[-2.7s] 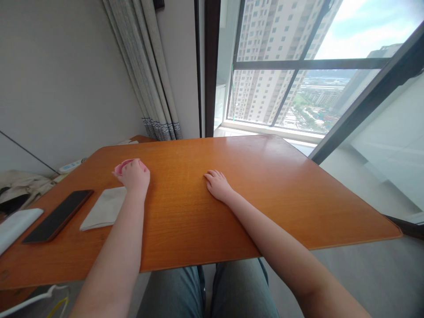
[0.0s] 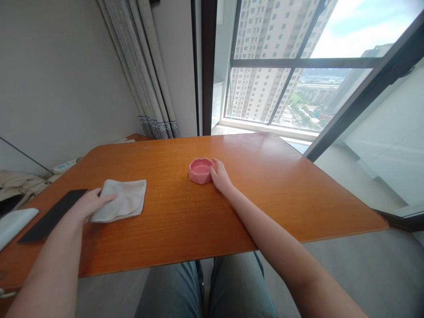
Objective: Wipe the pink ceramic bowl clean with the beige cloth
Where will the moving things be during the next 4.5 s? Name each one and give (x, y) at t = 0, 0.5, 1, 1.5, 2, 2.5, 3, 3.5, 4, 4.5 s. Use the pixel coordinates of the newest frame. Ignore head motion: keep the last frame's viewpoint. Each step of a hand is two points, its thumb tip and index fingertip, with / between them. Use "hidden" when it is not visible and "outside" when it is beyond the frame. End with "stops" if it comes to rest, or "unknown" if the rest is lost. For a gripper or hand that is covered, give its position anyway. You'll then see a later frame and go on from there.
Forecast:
pink ceramic bowl: (201, 170) (201, 179) (202, 171) (201, 170) (195, 162) stops
beige cloth: hidden (184, 154) (210, 146) (200, 170) (195, 168) (200, 169) (199, 173) (199, 170) stops
right hand: (212, 166)/(212, 158) (196, 148)/(188, 152) (211, 153)/(204, 147) (196, 180)/(199, 176) (195, 175)/(193, 175) (200, 175)/(198, 174) (201, 176)/(201, 179) (201, 176)/(200, 177) stops

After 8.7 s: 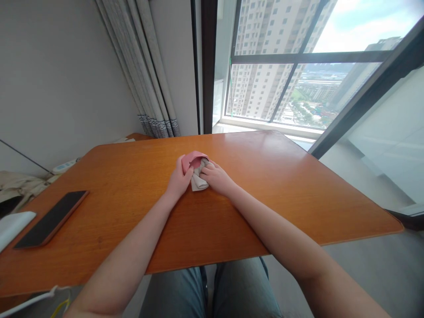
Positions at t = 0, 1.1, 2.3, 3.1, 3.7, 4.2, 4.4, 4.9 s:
beige cloth: (199, 176) (214, 159) (203, 164) (210, 164) (206, 162) (201, 165) stops
right hand: (201, 177)/(202, 180) (215, 164)/(211, 154) (204, 170)/(199, 163) (210, 166)/(208, 164) (207, 171)/(204, 164) (203, 172)/(199, 161) stops

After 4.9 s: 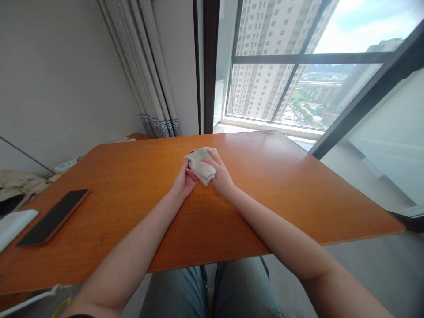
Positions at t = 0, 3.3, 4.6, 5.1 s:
pink ceramic bowl: (194, 169) (204, 165) hidden (196, 163)
beige cloth: (202, 165) (217, 152) (214, 154) (212, 160)
left hand: (189, 160)/(197, 154) (198, 163)/(197, 159) unknown
right hand: (204, 173)/(199, 162) (215, 158)/(212, 155) (214, 159)/(212, 155) (207, 165)/(206, 160)

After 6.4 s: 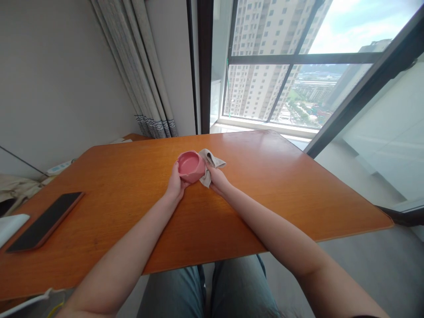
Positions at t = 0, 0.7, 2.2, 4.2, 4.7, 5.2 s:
pink ceramic bowl: (191, 167) (187, 164) (196, 164) (248, 155) stops
beige cloth: (211, 164) (209, 164) (213, 162) (195, 182) stops
left hand: (179, 161)/(187, 160) (177, 162)/(183, 158) (190, 162)/(188, 157) (205, 181)/(203, 186) (209, 198)/(203, 191) (209, 191)/(203, 192)
right hand: (204, 161)/(203, 163) (203, 162)/(201, 162) (208, 157)/(206, 157) (256, 150)/(254, 150) (259, 152)/(256, 152) (259, 152)/(258, 150)

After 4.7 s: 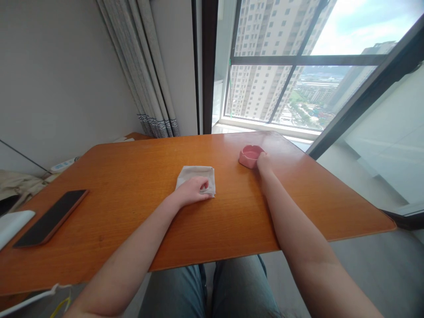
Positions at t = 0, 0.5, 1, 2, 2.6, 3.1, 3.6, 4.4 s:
beige cloth: (197, 181) (197, 181) (197, 181) (197, 173) (197, 172) (196, 173) (194, 178) (194, 172)
left hand: (212, 198)/(205, 191) (211, 190)/(206, 192) (211, 185)/(203, 188) (161, 165)/(154, 163) (178, 173)/(171, 164) (172, 167)/(170, 162) (174, 169)/(173, 169) (166, 169)/(166, 159)
right hand: (261, 153)/(259, 153) (262, 153)/(260, 151) (219, 161)/(215, 161) (224, 174)/(215, 170) (216, 173)/(215, 169) (219, 171)/(215, 169) (222, 172)/(217, 170) (218, 172)/(218, 165)

